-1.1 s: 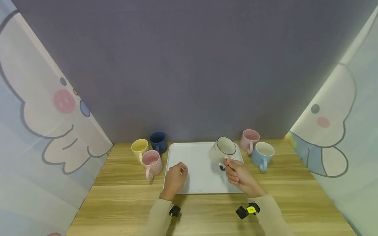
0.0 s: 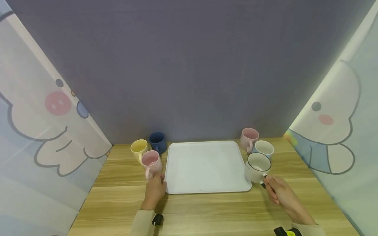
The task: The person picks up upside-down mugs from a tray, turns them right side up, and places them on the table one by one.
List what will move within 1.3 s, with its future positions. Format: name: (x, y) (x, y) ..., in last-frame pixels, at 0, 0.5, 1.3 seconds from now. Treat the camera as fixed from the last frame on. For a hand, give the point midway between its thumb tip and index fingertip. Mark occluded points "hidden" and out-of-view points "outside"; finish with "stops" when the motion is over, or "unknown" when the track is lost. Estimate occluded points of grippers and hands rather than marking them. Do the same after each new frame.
white mug with black rim: (258, 168) (265, 178) (267, 177)
right hand: (270, 186) (279, 197) (277, 195)

